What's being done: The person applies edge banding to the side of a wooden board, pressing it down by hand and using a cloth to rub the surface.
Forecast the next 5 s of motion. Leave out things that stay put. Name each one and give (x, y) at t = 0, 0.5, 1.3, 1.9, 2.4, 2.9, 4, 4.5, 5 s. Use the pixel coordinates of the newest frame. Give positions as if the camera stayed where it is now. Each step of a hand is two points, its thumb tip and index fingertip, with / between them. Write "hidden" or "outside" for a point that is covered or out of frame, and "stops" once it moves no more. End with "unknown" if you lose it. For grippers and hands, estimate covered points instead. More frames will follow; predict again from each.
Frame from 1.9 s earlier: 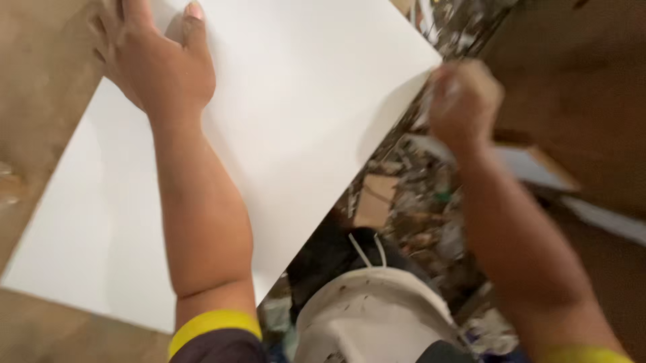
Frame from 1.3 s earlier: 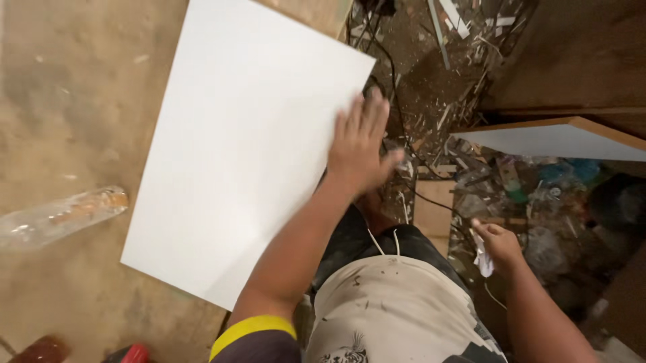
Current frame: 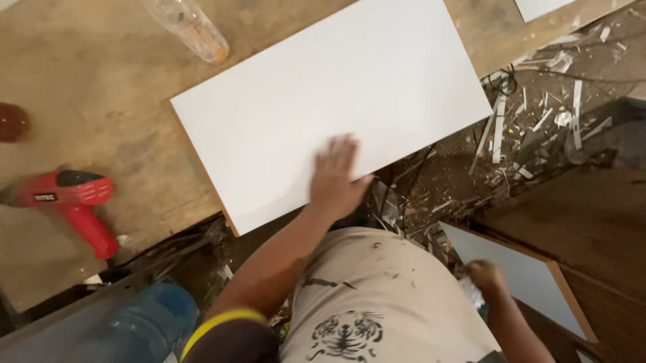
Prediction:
white laminated board: (331, 101) (325, 109) (330, 115) (334, 102) (335, 99) (322, 114) (453, 152) (411, 116) (357, 54)
small white cloth: (470, 292) (457, 220) hidden hidden hidden (491, 110) hidden (439, 244) (353, 209)
left hand: (371, 175)/(357, 140) (374, 167)/(373, 136) (276, 156)/(244, 125) (231, 154)/(205, 133) (188, 157)/(189, 183) (215, 216)/(203, 213) (316, 63)/(299, 100) (304, 12)/(292, 9) (364, 120)/(354, 77)
right hand: (468, 266)/(462, 269) (452, 211)/(457, 201) (364, 172)/(362, 171) (385, 124)/(384, 117) (302, 175)/(291, 171) (518, 104)/(517, 96) (556, 265)/(559, 267) (462, 250)/(472, 251) (372, 196)/(377, 197)

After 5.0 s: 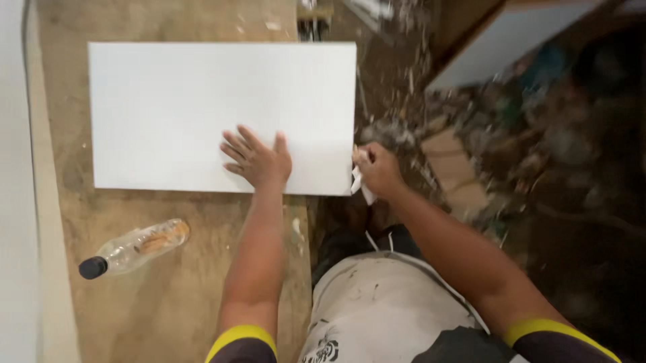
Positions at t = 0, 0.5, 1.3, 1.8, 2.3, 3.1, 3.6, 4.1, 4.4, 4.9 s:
white laminated board: (222, 117) (236, 105) (246, 106) (244, 99) (236, 105) (233, 110) (231, 108) stops
small white cloth: (359, 176) (348, 174) (368, 211) (348, 138) (354, 129) hidden hidden hidden hidden hidden
left hand: (281, 135)/(241, 128) (286, 120)/(237, 110) (282, 117)/(237, 108) (283, 119)/(237, 109) (282, 120)/(234, 110) (286, 125)/(236, 113) stops
right hand: (354, 155)/(359, 149) (346, 164)/(345, 162) (363, 202)/(367, 195) (347, 134)/(348, 141) (352, 118)/(359, 136) (350, 66)/(354, 70) (355, 57)/(347, 58) (357, 61)/(350, 65) (351, 58)/(350, 62) (352, 66)/(348, 70)

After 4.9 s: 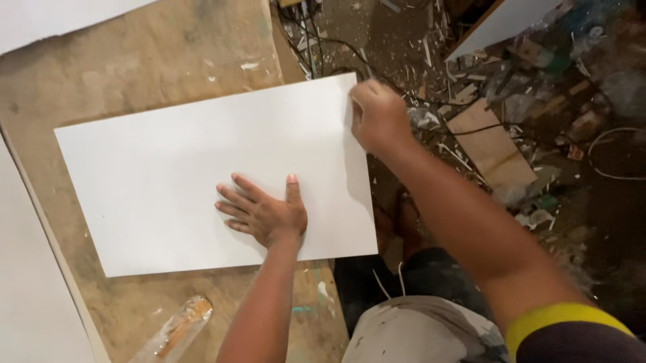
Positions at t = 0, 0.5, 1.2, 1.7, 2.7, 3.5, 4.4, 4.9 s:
white laminated board: (224, 176) (227, 176) (232, 168) (233, 165) (233, 162) (227, 174) (310, 180) (287, 171)
small white cloth: hidden hidden hidden (388, 243) (440, 264) (390, 92) (491, 301) (443, 317)
left hand: (294, 179)/(235, 179) (296, 180)/(237, 179) (292, 178)/(235, 178) (286, 175)/(235, 175) (313, 184)/(268, 173) (289, 265)/(289, 267) (238, 265)/(258, 263) (249, 274)/(233, 264)
right hand: (359, 97)/(356, 104) (365, 172)/(365, 182) (359, 129)/(359, 138) (379, 232)/(381, 221) (425, 244)/(424, 239) (362, 72)/(356, 62) (449, 298)/(429, 271) (405, 307)/(396, 295)

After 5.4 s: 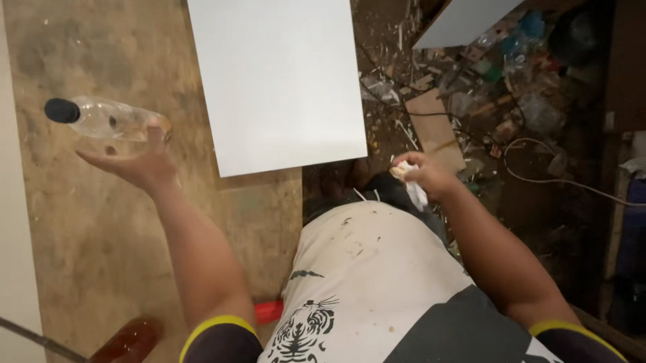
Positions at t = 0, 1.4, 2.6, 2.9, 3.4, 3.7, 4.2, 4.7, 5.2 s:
small white cloth: (412, 185) (432, 232) (420, 256) (423, 263) (419, 257) (414, 255) (428, 243) (429, 240) (413, 223)
clear plastic bottle with black cap: (109, 119) (264, 142) (267, 138) (267, 138) (267, 138) (267, 138) (267, 138) (282, 141) (371, 212)
left hand: (151, 118)/(80, 148) (286, 162)/(262, 151) (432, 225)/(418, 231) (424, 246)/(417, 221) (424, 245)/(416, 223) (421, 243)/(415, 232) (290, 177)/(268, 173) (304, 152)/(275, 121) (369, 238)/(361, 197)
right hand: (400, 184)/(393, 167) (444, 211)/(444, 207) (427, 249)/(432, 219) (433, 241)/(425, 236) (420, 246)/(417, 236) (417, 246)/(417, 216) (429, 228)/(435, 201) (429, 215)/(426, 199) (418, 206)/(420, 191)

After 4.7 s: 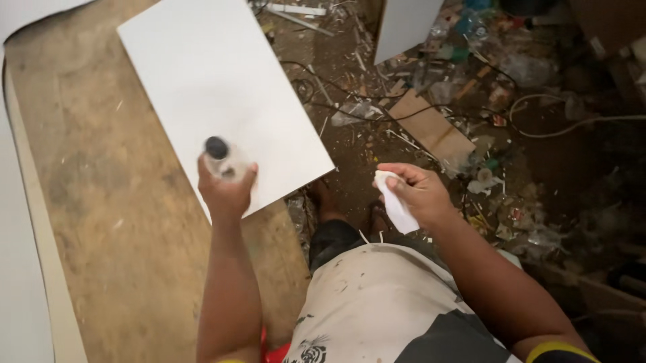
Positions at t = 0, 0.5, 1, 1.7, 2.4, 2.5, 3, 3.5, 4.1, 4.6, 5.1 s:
white laminated board: (222, 93) (222, 93) (222, 93) (222, 93) (222, 93) (222, 93) (222, 93) (239, 124) (238, 129) (242, 133) (242, 134)
small white cloth: (396, 204) (381, 194) (386, 197) (391, 197) (363, 173) (346, 154) (351, 183) (361, 162) (330, 166) (329, 159) hidden
clear plastic bottle with black cap: (227, 164) (322, 197) (334, 187) (341, 188) (213, 187) (154, 206) (121, 244) (130, 241) stops
left hand: (256, 168)/(219, 150) (339, 222)/(319, 187) (346, 209)/(325, 180) (348, 209)/(326, 182) (241, 197)/(213, 185) (186, 199)/(152, 202) (153, 226)/(141, 255) (244, 161)/(205, 162) (225, 152)/(188, 154) stops
right hand: (385, 180)/(380, 167) (379, 177)/(376, 162) (388, 177)/(381, 163) (394, 178)/(388, 162) (359, 149)/(348, 147) (337, 133)/(332, 132) (341, 169)/(338, 167) (331, 168)/(329, 162) (303, 178)/(300, 178) (314, 176)/(304, 177) (334, 166)/(325, 166)

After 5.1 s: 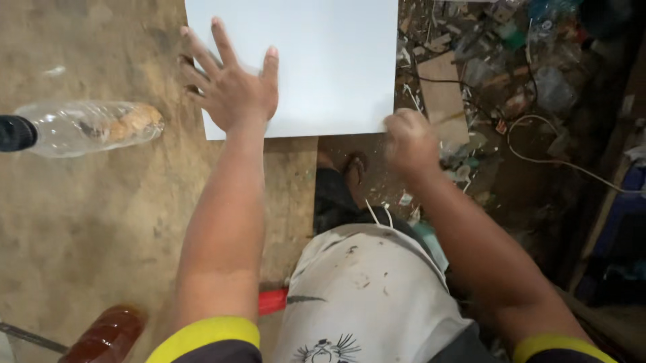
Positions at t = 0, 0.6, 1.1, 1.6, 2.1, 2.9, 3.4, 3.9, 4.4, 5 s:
white laminated board: (291, 22) (291, 19) (296, 22) (297, 22) outside outside outside outside outside outside
left hand: (269, 44)/(207, 16) (267, 47)/(206, 19) (270, 46)/(209, 18) (270, 45)/(209, 17) (272, 51)/(211, 22) (274, 50)/(214, 22) (271, 52)/(210, 24) (272, 45)/(211, 16) (266, 43)/(202, 10) (267, 61)/(207, 28)
right hand: (395, 131)/(384, 125) (409, 131)/(397, 130) (399, 137)/(390, 135) (394, 126)/(390, 121) (396, 50)/(391, 53) outside outside outside unknown

